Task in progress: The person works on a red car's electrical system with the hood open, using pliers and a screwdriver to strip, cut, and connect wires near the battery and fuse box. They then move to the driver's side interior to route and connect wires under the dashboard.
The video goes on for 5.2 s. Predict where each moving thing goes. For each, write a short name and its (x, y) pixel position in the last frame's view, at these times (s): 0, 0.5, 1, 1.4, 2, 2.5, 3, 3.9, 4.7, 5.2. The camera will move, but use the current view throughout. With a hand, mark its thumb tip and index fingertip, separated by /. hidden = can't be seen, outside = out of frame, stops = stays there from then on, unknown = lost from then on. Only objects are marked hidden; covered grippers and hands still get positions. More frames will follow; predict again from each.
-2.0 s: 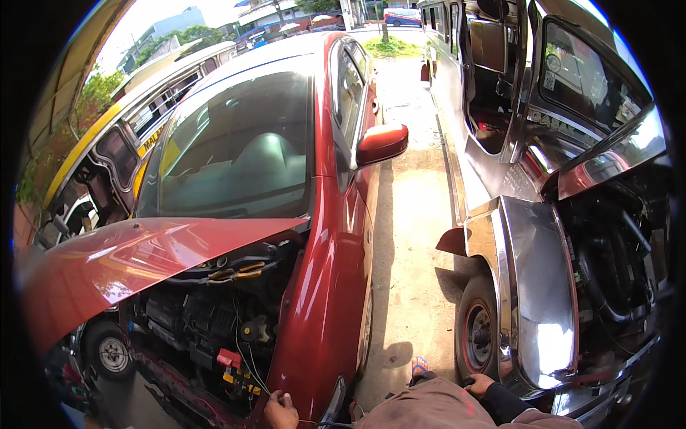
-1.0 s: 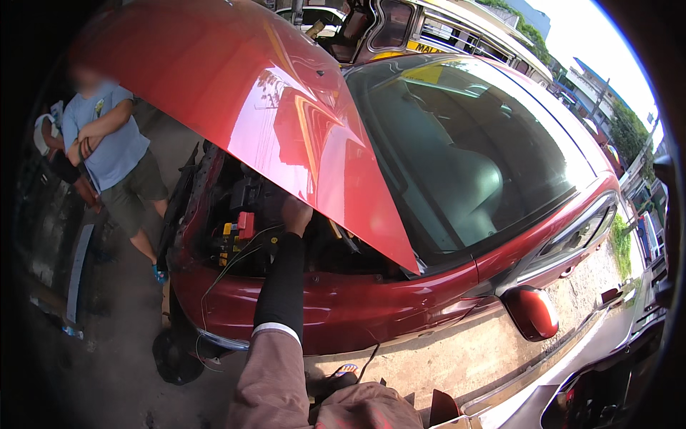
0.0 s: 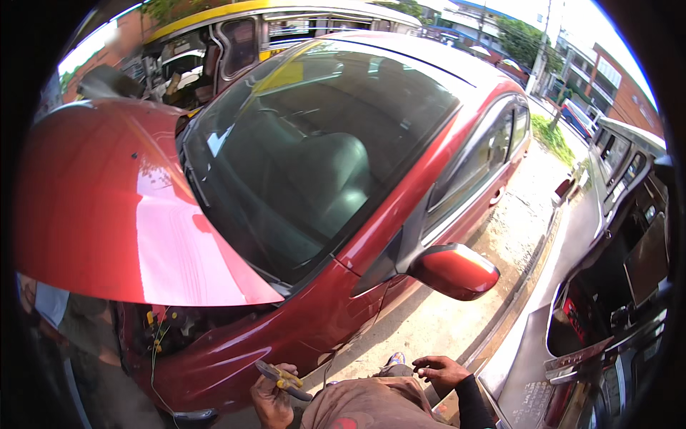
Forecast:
yellow-handled pliers: (283, 380) (533, 277) (540, 217) (539, 172) (522, 148) (543, 172) (557, 193) (415, 247) (335, 259) (327, 260)
red car's driver door: (445, 225) (445, 225) (445, 225) (447, 183) (426, 201) (491, 302) (502, 322) (437, 394) stops
left hand: (292, 380)/(292, 369) (535, 289)/(532, 269) (506, 237)/(502, 231) (502, 207)/(493, 199) (497, 214)/(495, 221) (533, 255)/(530, 258) (548, 251)/(546, 258) (481, 280)/(477, 287) (445, 284)/(442, 289) (377, 258)/(372, 259)
right hand: (422, 371)/(418, 364) (531, 278)/(521, 271) (534, 220)/(532, 222) (536, 174)/(533, 174) (523, 148)/(518, 148) (548, 171)/(548, 175) (563, 190)/(566, 195) (422, 250)/(413, 250) (335, 264)/(337, 265) (325, 261)/(325, 261)

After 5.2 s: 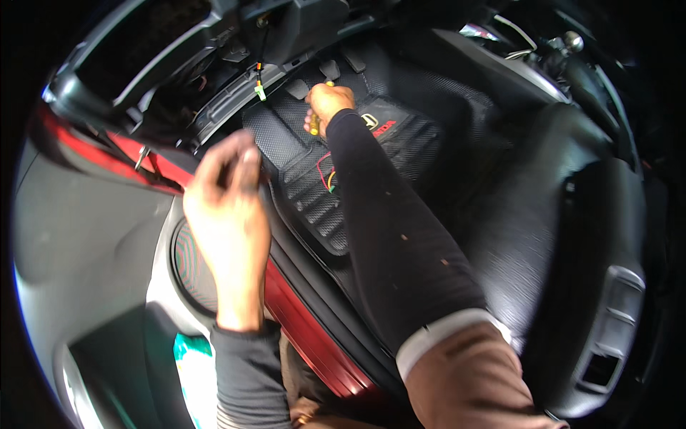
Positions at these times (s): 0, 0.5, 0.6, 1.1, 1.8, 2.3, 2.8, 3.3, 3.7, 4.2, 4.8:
yellow-handled pliers: (320, 105) (315, 105) (314, 99) (293, 74) (311, 51) (343, 46) (338, 26) (327, 37) (327, 54) (309, 57) (302, 55)
yellow wire with green connector: (259, 89) (259, 89) (259, 89) (259, 89) (259, 89) (259, 89) (259, 89) (267, 86) (231, 81) (230, 73) (228, 73)
left hand: (247, 157)/(246, 143) (247, 50)/(236, 49) (244, 50)/(236, 52) (220, 41)/(213, 48) (224, 37)/(210, 37) (298, 94)/(292, 80) (291, 65)/(288, 60) (302, 31)/(296, 29) (288, 37)/(286, 36) (282, 41)/(283, 40) (281, 38)/(282, 37)
right hand: (310, 98)/(312, 100) (308, 103)/(309, 106) (306, 98)/(308, 100) (286, 71)/(284, 74) (296, 59)/(300, 62) (335, 38)/(336, 41) (326, 20)/(327, 31) (318, 31)/(314, 38) (312, 53)/(313, 64) (301, 70)/(305, 77) (293, 64)/(302, 70)

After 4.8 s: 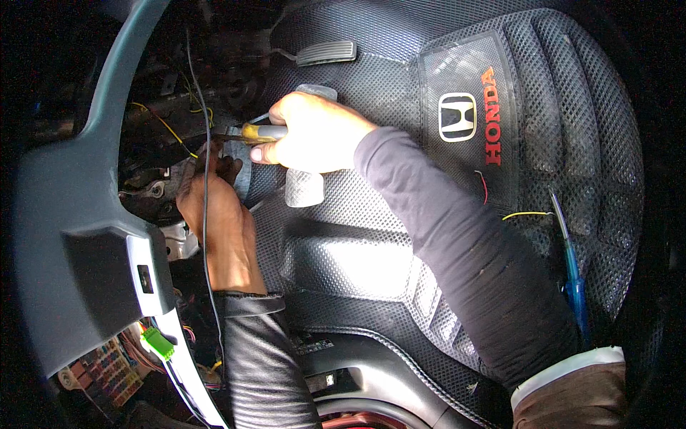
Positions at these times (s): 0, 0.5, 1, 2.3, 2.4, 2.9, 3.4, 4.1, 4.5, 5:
yellow-handled pliers: (253, 133) (252, 99) (202, 95) (292, 83) (294, 85) (328, 84) (356, 215) outside outside outside
yellow wire with green connector: (156, 342) (154, 335) (150, 332) (148, 310) (148, 310) (148, 310) (148, 310) hidden hidden outside
left hand: (206, 151)/(213, 143) (190, 155)/(202, 164) (195, 154)/(209, 164) (412, 328)/(402, 311) (431, 349)/(424, 336) (462, 416)/(445, 401) (422, 409)/(416, 383) outside outside outside
right hand: (256, 158)/(285, 143) (265, 113)/(278, 108) (221, 104)/(222, 97) (288, 102)/(309, 94) (289, 102)/(310, 94) (300, 112)/(307, 120) (328, 250)/(392, 239) (187, 322)/(175, 283) (193, 274)/(199, 247) outside

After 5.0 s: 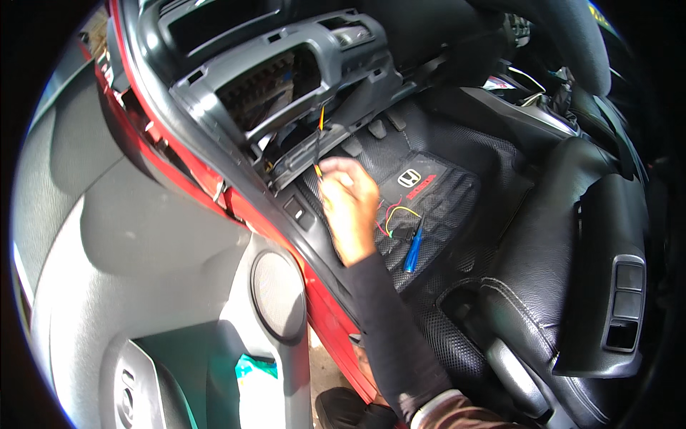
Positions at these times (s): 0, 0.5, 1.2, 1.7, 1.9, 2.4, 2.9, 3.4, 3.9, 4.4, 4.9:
yellow-handled pliers: (374, 343) (370, 338) outside hidden hidden hidden hidden hidden (74, 386) (75, 245) (116, 134)
red car's driver door: (134, 300) (134, 300) (134, 300) (134, 300) (134, 300) hidden hidden (605, 374) outside stops
yellow wire with green connector: (319, 161) (404, 272) (409, 334) (409, 334) (409, 334) (409, 334) hidden hidden hidden hidden hidden
left hand: (368, 340)/(365, 327) (380, 331)/(371, 325) outside unknown
right hand: (323, 185)/(321, 170) (423, 314)/(415, 298) (426, 370)/(436, 349) unknown

